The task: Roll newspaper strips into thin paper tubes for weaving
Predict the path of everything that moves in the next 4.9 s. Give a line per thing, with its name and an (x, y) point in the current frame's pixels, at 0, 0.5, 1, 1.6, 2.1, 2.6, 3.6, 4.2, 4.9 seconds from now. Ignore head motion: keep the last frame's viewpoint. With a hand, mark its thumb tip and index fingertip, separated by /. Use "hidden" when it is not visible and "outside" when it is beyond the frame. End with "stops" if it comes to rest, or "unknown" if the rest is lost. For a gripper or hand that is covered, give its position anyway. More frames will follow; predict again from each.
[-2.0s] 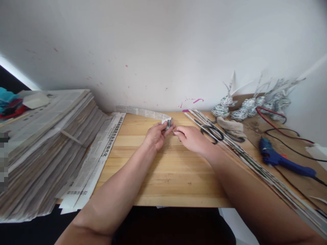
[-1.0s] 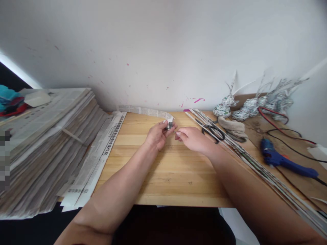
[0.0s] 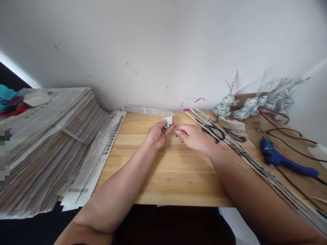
long newspaper strip: (167, 114) (169, 115) (174, 116) stops
left hand: (166, 121)/(169, 119) (168, 121)/(170, 120) (167, 120)/(170, 122) (178, 130)/(179, 128) (178, 131)/(176, 130) (176, 132)/(174, 129) (176, 132)/(176, 129) (174, 132)/(175, 128) (176, 127)/(177, 127)
right hand: (176, 131)/(179, 138) (176, 132)/(175, 134) (181, 129)/(179, 129) (179, 130)/(180, 130) (180, 131)/(181, 131) (179, 133)/(179, 132) (179, 134)/(177, 131) (178, 134)/(177, 134) (179, 130)/(181, 129)

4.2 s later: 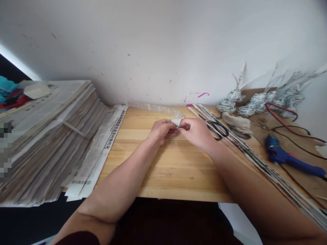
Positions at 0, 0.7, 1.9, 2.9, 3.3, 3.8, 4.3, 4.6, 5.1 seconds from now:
left hand: (176, 127)/(177, 124) (178, 123)/(179, 123) (185, 127)/(182, 127) (178, 120)/(177, 121) (177, 120)/(176, 122) (176, 118)/(174, 120) stops
right hand: (180, 129)/(179, 130) (182, 126)/(183, 125) (182, 131)/(175, 121) (181, 126)/(183, 128) (181, 127)/(185, 133) (180, 127)/(184, 133) (178, 129)/(182, 131) stops

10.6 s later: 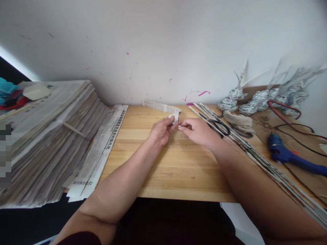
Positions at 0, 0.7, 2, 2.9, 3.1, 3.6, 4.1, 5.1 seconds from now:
right hand: (178, 128)/(181, 132) (181, 126)/(182, 133) (181, 125)/(184, 132) (177, 129)/(179, 129) (179, 126)/(181, 130) (178, 126)/(181, 130) (179, 126)/(182, 131) (181, 124)/(182, 125)

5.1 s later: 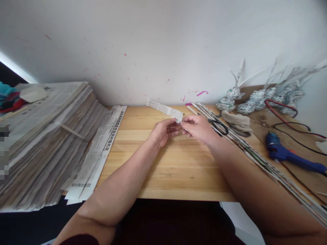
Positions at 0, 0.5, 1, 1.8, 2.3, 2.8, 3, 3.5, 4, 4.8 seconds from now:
left hand: (175, 118)/(177, 121) (180, 123)/(180, 123) (179, 124)/(179, 124) (180, 123)/(180, 125) (180, 123)/(179, 126) (177, 122)/(177, 124) (176, 122)/(175, 122) (175, 123)/(175, 122) (177, 126)/(178, 124) (175, 129)/(178, 126)

